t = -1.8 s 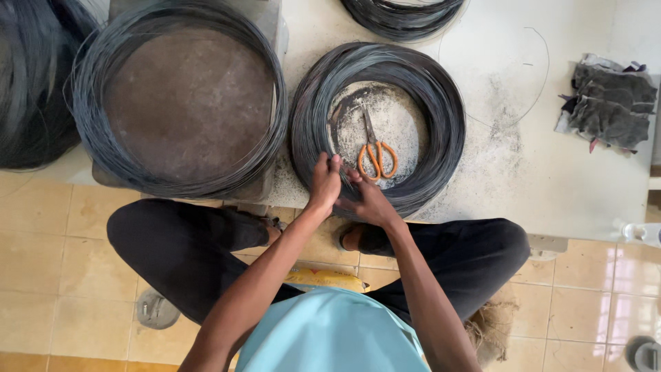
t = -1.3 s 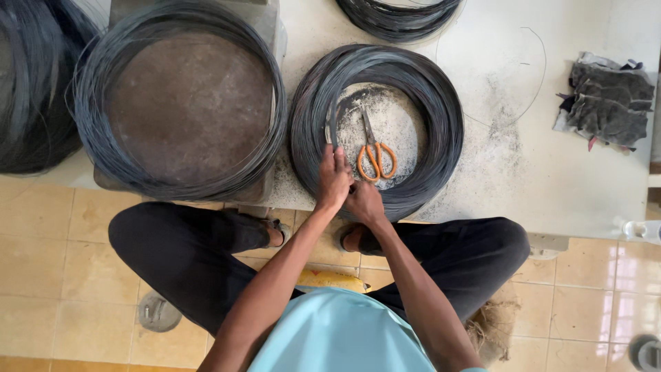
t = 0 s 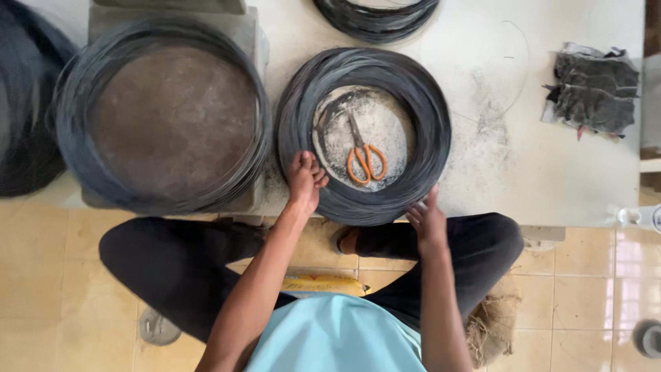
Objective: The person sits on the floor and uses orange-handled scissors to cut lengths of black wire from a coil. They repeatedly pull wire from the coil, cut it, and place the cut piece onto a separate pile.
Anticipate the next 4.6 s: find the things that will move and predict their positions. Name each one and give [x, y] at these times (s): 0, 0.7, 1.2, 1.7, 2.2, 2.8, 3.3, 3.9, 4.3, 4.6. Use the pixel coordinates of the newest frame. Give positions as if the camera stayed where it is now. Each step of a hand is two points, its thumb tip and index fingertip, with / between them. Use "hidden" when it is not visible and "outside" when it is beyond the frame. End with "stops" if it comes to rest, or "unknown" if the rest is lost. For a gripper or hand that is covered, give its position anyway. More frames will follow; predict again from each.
thin bundle of black wire loops: [372, 139] [393, 134] [393, 124] [418, 93] [437, 108] [393, 150] [425, 122] [389, 135] [377, 138] [373, 139]
left hand: [306, 149]/[312, 157] [311, 173]/[315, 178] [312, 161]/[310, 158] [321, 156]/[321, 153] [327, 161]/[328, 156] [314, 185]/[316, 179] [333, 149]/[334, 146] [399, 179]/[400, 181] [402, 198]/[402, 203] [393, 211]/[388, 215]
right hand: [435, 186]/[421, 200] [471, 172]/[461, 170] [472, 159]/[462, 157] [462, 161]/[457, 162] [474, 191]/[479, 188] [428, 203]/[437, 201] [479, 180]/[475, 179] [431, 176]/[427, 176] [421, 164]/[434, 161] [356, 166]/[376, 161]

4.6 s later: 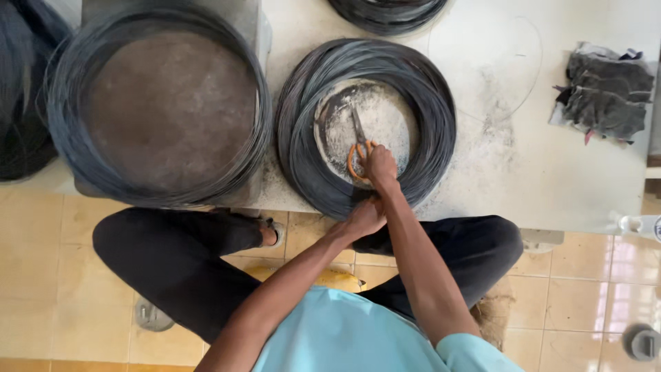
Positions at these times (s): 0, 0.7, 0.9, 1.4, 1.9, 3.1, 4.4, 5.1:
orange-handled scissors: [362, 146] [420, 227] [402, 216] [402, 212] [379, 140] [372, 141] stops
thin bundle of black wire loops: [374, 134] [371, 132] [369, 133] [372, 132] [372, 135] [423, 137] [134, 101] [98, 114]
left hand: [392, 209]/[386, 212] [374, 207]/[384, 195] [373, 208]/[384, 201] [364, 207]/[378, 200] [389, 224]/[381, 211] [322, 177]/[325, 171] [75, 163]/[73, 142] [131, 220]/[152, 203]
right hand: [356, 161]/[377, 156] [419, 233]/[418, 241] [399, 219]/[393, 227] [380, 214]/[396, 235] [376, 167]/[383, 156] [518, 169]/[510, 166] [268, 51]/[269, 49] [268, 114]/[293, 101]

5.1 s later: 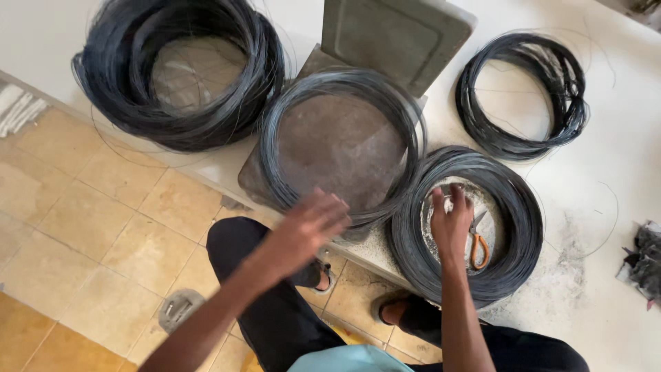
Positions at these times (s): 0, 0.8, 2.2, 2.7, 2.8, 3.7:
left hand: [318, 228]/[343, 222] [400, 293]/[426, 283] [396, 298]/[415, 290] [400, 304]/[415, 299] [401, 304]/[415, 300] [448, 315]/[439, 273]
right hand: [436, 189]/[451, 186] [454, 274]/[455, 269] [437, 289]/[434, 283] [437, 292]/[435, 285] [435, 292]/[434, 285] [433, 298]/[424, 282]

